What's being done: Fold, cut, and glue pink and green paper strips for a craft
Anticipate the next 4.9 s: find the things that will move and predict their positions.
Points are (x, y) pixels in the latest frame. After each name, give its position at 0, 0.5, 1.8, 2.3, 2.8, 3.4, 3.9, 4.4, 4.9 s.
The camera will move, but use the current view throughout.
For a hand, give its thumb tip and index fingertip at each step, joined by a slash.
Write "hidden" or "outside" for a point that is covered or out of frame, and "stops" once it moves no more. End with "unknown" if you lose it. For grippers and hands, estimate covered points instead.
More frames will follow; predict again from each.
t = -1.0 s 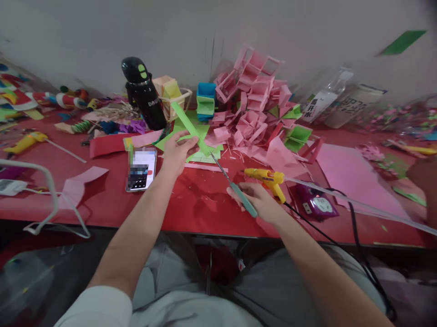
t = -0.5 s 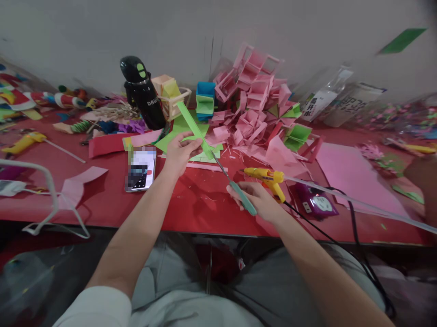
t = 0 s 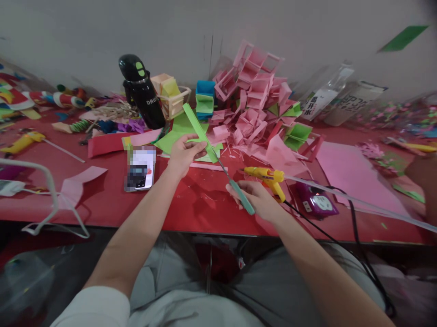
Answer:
green paper strip: (201, 134) (203, 136) (206, 137) (207, 138) (205, 136) (214, 142) stops
left hand: (208, 143)/(198, 138) (210, 144)/(200, 140) (213, 146)/(204, 141) (215, 147)/(205, 142) (212, 146)/(202, 140) (221, 154)/(211, 147) stops

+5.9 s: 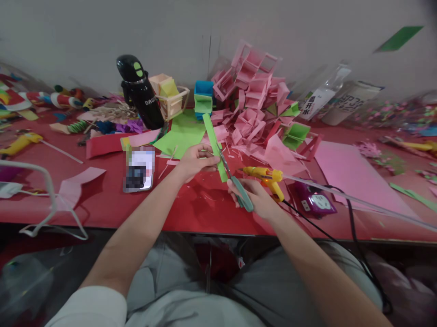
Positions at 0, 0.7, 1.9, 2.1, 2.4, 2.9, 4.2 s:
green paper strip: (216, 148) (217, 154) (217, 157) (217, 157) (216, 157) (217, 159) (222, 168)
left hand: (222, 160)/(212, 154) (226, 165)/(216, 165) (217, 155)/(213, 160) (217, 156)/(213, 161) (220, 155)/(213, 161) (221, 156)/(213, 162) (224, 166)/(217, 169)

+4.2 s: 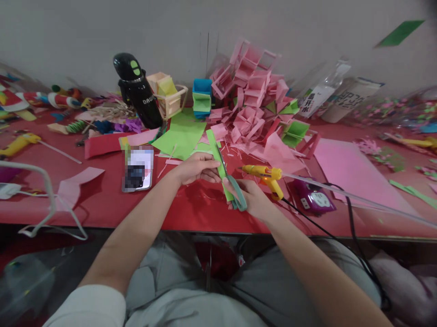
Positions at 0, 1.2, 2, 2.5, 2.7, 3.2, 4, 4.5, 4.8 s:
green paper strip: (221, 167) (220, 168) (220, 169) (220, 169) (220, 168) (223, 174) stops
left hand: (223, 165)/(216, 168) (218, 156)/(215, 161) (215, 153)/(214, 159) (218, 154)/(214, 160) (217, 153)/(213, 159) (222, 159)/(216, 166) (222, 162)/(216, 166) (222, 162)/(217, 167) (217, 159)/(213, 162)

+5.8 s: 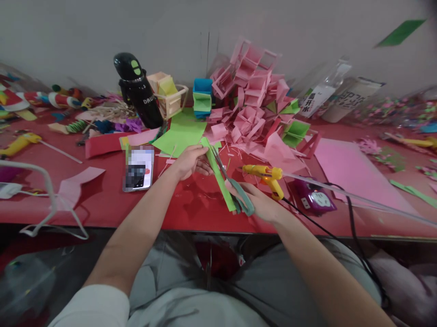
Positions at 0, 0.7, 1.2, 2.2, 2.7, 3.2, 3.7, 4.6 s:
green paper strip: (218, 174) (226, 189) (225, 189) (208, 162) (186, 173) (183, 180) (182, 180) (202, 169)
teal-handled scissors: (229, 180) (229, 177) (228, 176) (219, 173) (221, 176) (224, 186) (192, 129) (189, 138)
left hand: (209, 150)/(209, 155) (223, 162)/(218, 168) (222, 163)/(216, 168) (202, 140)/(196, 137) (173, 148)/(166, 144) (172, 152)/(168, 146) (170, 150)/(167, 145) (201, 157)/(195, 157)
right hand: (223, 186)/(232, 199) (222, 182)/(235, 194) (221, 181)/(237, 194) (212, 176)/(214, 187) (224, 200)/(218, 192) (250, 190)/(245, 183) (196, 132)/(195, 135) (212, 181)/(217, 190)

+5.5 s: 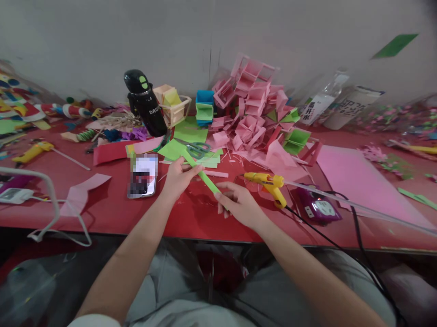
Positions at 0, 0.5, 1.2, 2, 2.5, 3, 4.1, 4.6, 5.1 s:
green paper strip: (204, 177) (222, 164) (254, 166) (248, 163) (245, 164) (248, 163) (203, 202) (208, 202) (207, 200)
pink paper wheel model with frame: (250, 78) (250, 78) (250, 78) (256, 77) (253, 66) (249, 40) (201, 166) stops
left hand: (205, 166)/(197, 164) (208, 145)/(206, 145) (264, 110)/(243, 99) (259, 73)/(247, 74) (246, 68)/(242, 64) (229, 57)/(230, 45) (187, 190)/(194, 188) (191, 204)/(198, 199) (192, 201)/(193, 203)
right hand: (214, 192)/(214, 190) (225, 185)/(226, 194) (254, 190)/(245, 200) (258, 187)/(248, 204) (257, 190)/(246, 203) (258, 190)/(247, 202) (219, 202)/(220, 205) (223, 200)/(226, 202) (220, 196)/(228, 202)

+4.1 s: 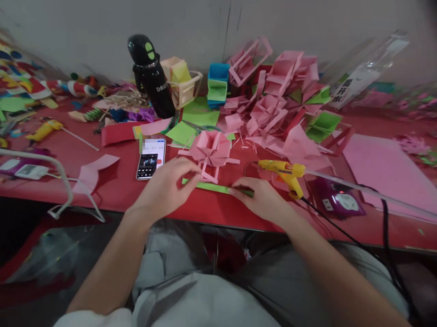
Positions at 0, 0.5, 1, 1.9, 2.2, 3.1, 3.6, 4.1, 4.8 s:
left hand: (200, 175)/(206, 173) (202, 190)/(209, 185) (203, 187)/(204, 189) (207, 187)/(200, 173) (209, 186)/(210, 175) (208, 186)/(213, 178) (202, 188)/(207, 182) (202, 186)/(209, 181) (204, 181)/(199, 176)
right hand: (232, 190)/(232, 193) (236, 188)/(238, 190) (232, 183)/(241, 190) (232, 184)/(234, 182) (232, 183)/(231, 176) (230, 187)/(220, 170) (230, 184)/(219, 176) (232, 184)/(218, 177) (233, 187)/(233, 178)

